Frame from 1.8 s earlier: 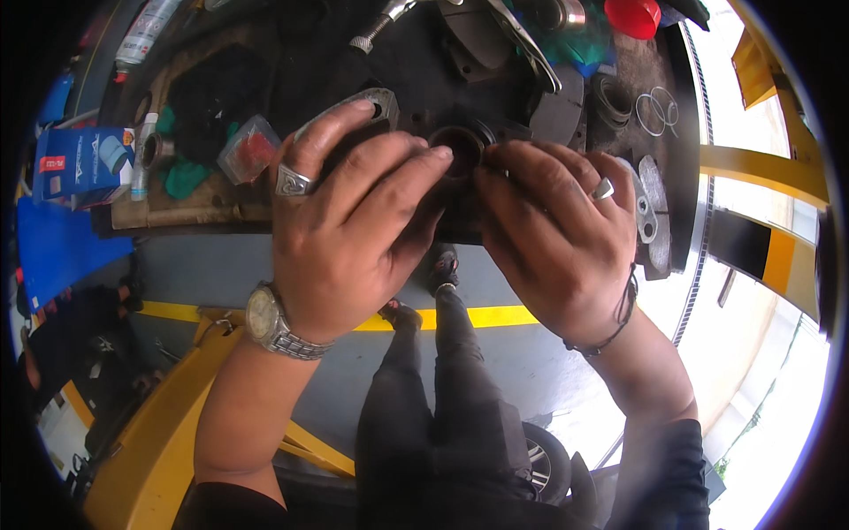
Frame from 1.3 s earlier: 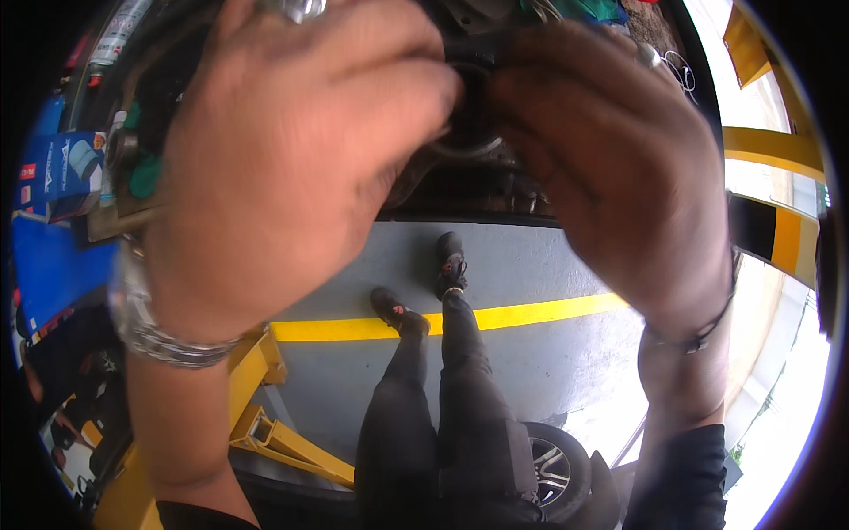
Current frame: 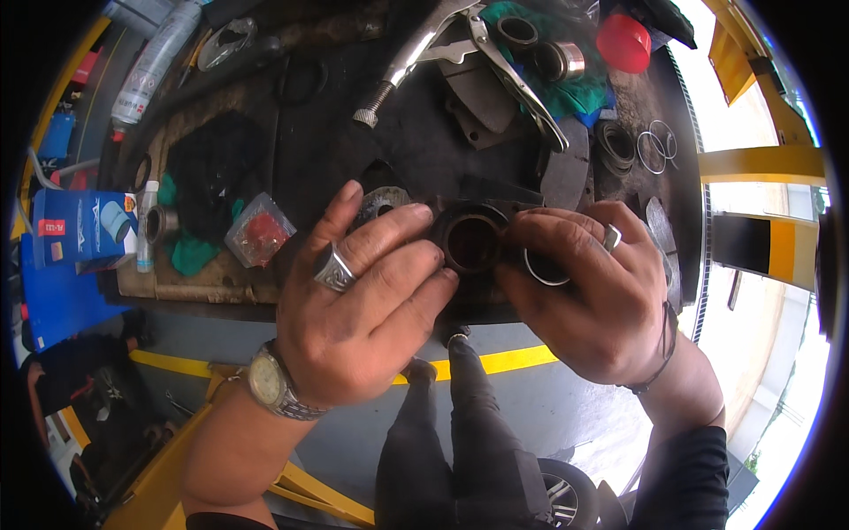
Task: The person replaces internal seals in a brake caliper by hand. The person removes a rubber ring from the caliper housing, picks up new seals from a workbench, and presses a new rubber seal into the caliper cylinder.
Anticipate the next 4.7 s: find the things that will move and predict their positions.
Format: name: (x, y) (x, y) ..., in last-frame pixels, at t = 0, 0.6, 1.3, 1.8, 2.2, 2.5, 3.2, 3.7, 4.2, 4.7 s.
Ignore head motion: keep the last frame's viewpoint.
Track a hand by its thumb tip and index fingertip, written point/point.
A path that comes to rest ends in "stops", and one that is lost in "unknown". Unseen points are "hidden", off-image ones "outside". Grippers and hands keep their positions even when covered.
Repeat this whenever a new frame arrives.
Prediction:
left hand: (421, 290)/(440, 282) (427, 298)/(428, 295) (428, 293)/(442, 288) (426, 287)/(439, 261) (416, 295)/(444, 270) (418, 290)/(432, 272) (436, 294)/(456, 273) (433, 300)/(450, 298) (437, 307)/(454, 293) (426, 311)/(437, 322)
right hand: (531, 280)/(520, 277) (533, 309)/(517, 285) (531, 308)/(512, 284) (534, 304)/(512, 269) (529, 302)/(507, 269) (532, 294)/(506, 277) (533, 313)/(518, 298) (538, 315)/(510, 294) (530, 299)/(517, 281) (535, 306)/(528, 307)

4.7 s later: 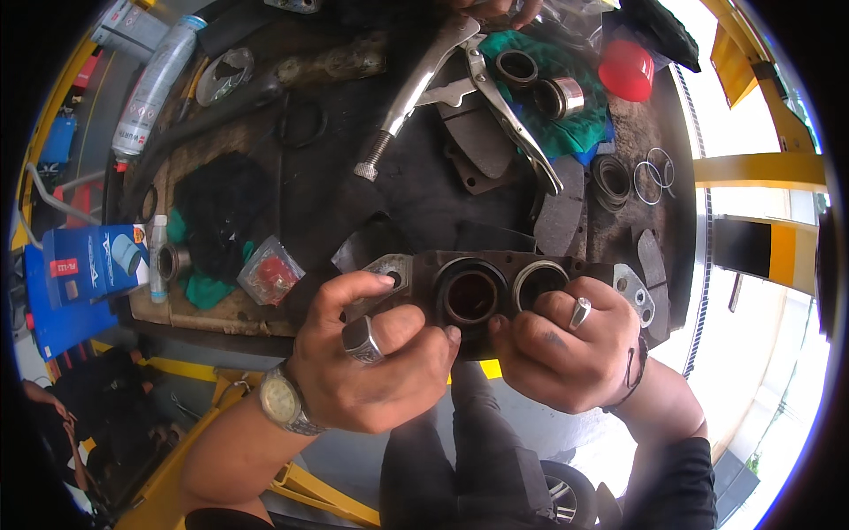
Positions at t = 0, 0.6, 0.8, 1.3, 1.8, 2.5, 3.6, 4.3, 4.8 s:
black rubber ring seal: (471, 293) (479, 282) (503, 249) (518, 365) (464, 435) (457, 484) (476, 483) (468, 290) (461, 289)
left hand: (425, 347)/(434, 357) (443, 308)/(449, 284) (472, 268)/(480, 235) (399, 375)/(441, 241) (381, 469)/(392, 318) (425, 529)/(416, 461) (433, 506)/(454, 524) (425, 327)/(427, 320) (432, 325)/(425, 290)
right hand: (524, 341)/(516, 345) (528, 302)/(511, 280) (540, 260)/(528, 231) (571, 311)/(531, 265) (519, 390)/(472, 323) (504, 458)/(467, 449) (506, 464)/(503, 498) (527, 330)/(510, 316) (506, 300)/(506, 274)

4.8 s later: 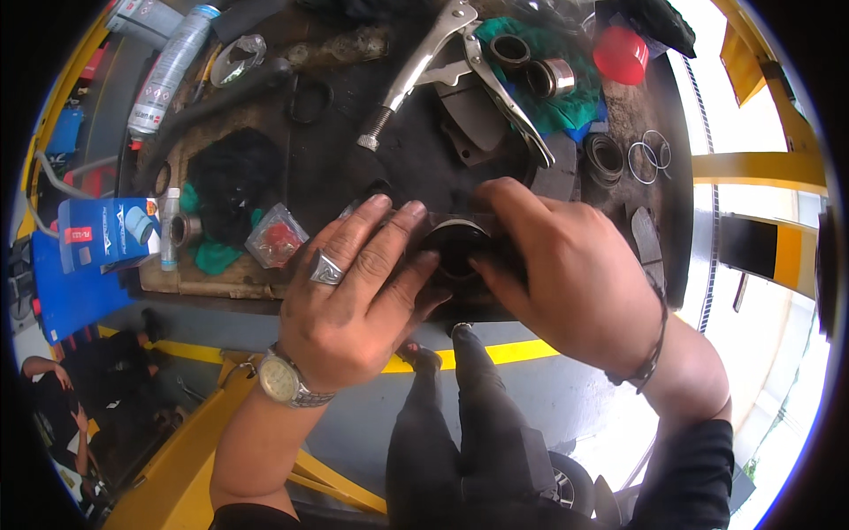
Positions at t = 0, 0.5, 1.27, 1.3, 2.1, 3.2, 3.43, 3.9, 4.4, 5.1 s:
left hand: (429, 287)/(422, 252) (448, 293)/(430, 236) (445, 287)/(444, 237) (446, 288)/(445, 237) (434, 303)/(447, 280) (435, 294)/(423, 271) (434, 298)/(421, 267) (431, 304)/(447, 222) (430, 292)/(452, 222) (417, 263)/(480, 244)
right hand: (499, 264)/(499, 238) (481, 219)/(499, 220) (514, 243)/(504, 215) (514, 248)/(504, 218) (509, 297)/(495, 274) (514, 258)/(495, 215) (503, 243)/(484, 206) (497, 236)/(489, 211) (502, 224)/(490, 198) (619, 214)/(603, 205)

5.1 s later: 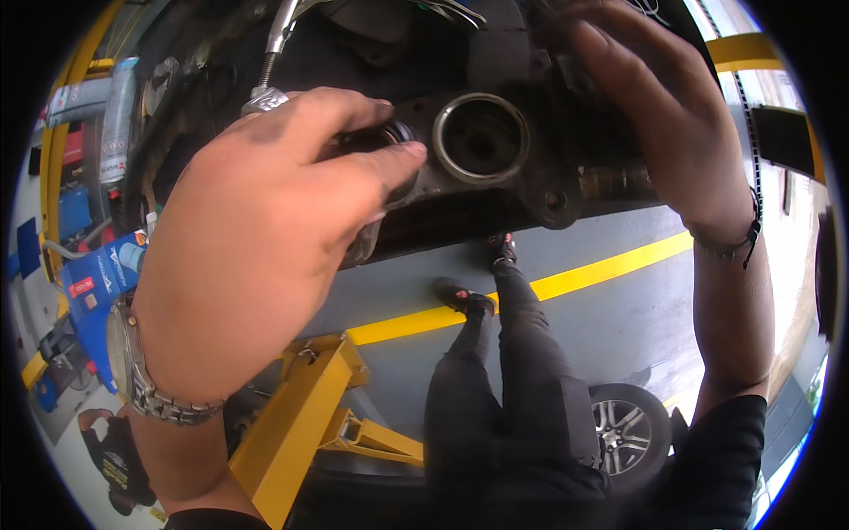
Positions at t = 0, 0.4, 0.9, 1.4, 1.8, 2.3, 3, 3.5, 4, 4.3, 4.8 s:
black rubber ring seal: (381, 159) (372, 160) (369, 157) (364, 164) (382, 153) (393, 153) (394, 152) (376, 159) (375, 161) (372, 162) (371, 176)
twin-bore metal brake caliper: (428, 148) (427, 146) (426, 145) (414, 147) (432, 141) (432, 141) (432, 141) (432, 141) (426, 148) (420, 151) (418, 164)
left hand: (333, 198)/(396, 148) (335, 199)/(395, 144) (327, 201)/(407, 140) (333, 208)/(404, 95) (355, 214)/(371, 153) (355, 234)/(363, 207) (362, 239)/(366, 208) (349, 220)/(353, 173) (329, 193)/(388, 128) (343, 206)/(381, 87) (341, 172)/(333, 150)
right hand: (571, 34)/(558, 44) (580, 43)/(556, 36) (577, 46)/(550, 31) (517, 200)/(475, 166) (493, 220)/(429, 190) (497, 212)/(447, 193) (489, 215)/(447, 203) (505, 176)/(468, 155) (593, 185)/(610, 139) (577, 175)/(638, 87) (525, 184)/(567, 72)

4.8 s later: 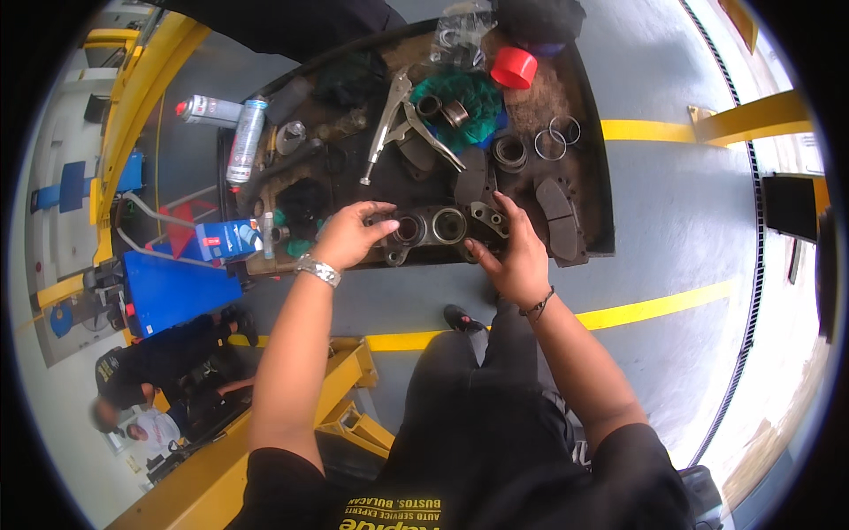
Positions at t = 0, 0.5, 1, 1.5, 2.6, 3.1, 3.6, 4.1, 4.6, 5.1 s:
black rubber ring seal: (407, 228) (420, 227) (421, 233) (417, 236) (411, 239) (415, 245) (410, 251) (422, 276) (442, 281) (442, 281)
twin-bore metal brake caliper: (430, 227) (440, 226) (445, 234) (442, 239) (434, 243) (437, 245) (419, 232) (426, 261) (445, 268) (446, 267)
left hand: (394, 224)/(391, 210) (429, 213)/(402, 203) (414, 221)/(420, 213) (421, 220)/(423, 217) (407, 228)/(412, 223) (411, 243)/(428, 223) (400, 253)/(405, 225) (406, 278)/(407, 269) (422, 280)/(418, 267) (426, 283)/(419, 265)
right hand: (471, 243)/(498, 192) (483, 227)/(496, 206) (439, 247)/(455, 223) (433, 229)/(444, 229) (415, 256)/(418, 273) (416, 255)/(423, 261) (409, 260)/(440, 229) (424, 275)/(445, 255) (444, 280)/(463, 264) (450, 276)/(467, 263)

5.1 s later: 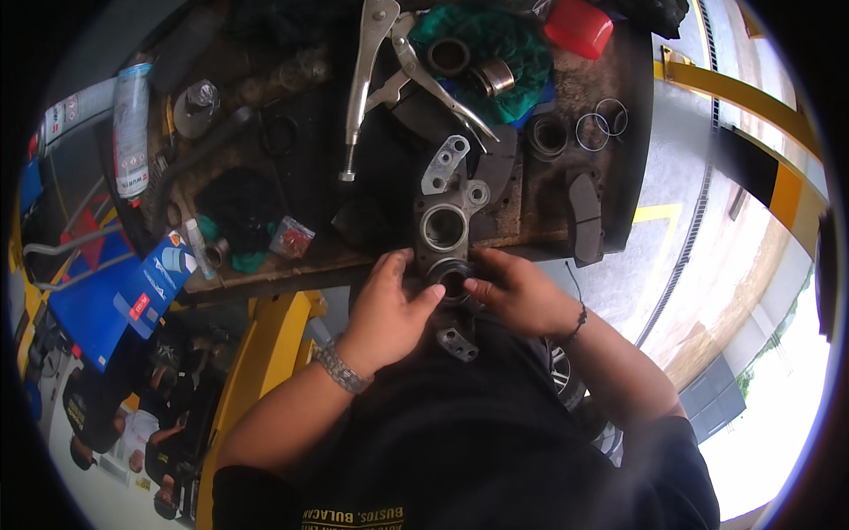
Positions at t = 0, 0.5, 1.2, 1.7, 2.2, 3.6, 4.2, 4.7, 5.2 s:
left hand: (435, 289)/(412, 255) (437, 286)/(405, 247) (436, 279)/(410, 249) (432, 280)/(414, 247) (434, 261)/(417, 256) (435, 261)/(412, 235) (437, 258)/(413, 235) (420, 284)/(412, 257) (427, 300)/(405, 256)
right hand: (467, 284)/(472, 251) (467, 287)/(461, 252) (465, 282)/(467, 242) (462, 279)/(464, 249) (461, 265)/(468, 270) (459, 270)/(460, 245) (458, 267)/(464, 239) (450, 289)/(455, 243) (466, 276)/(474, 258)

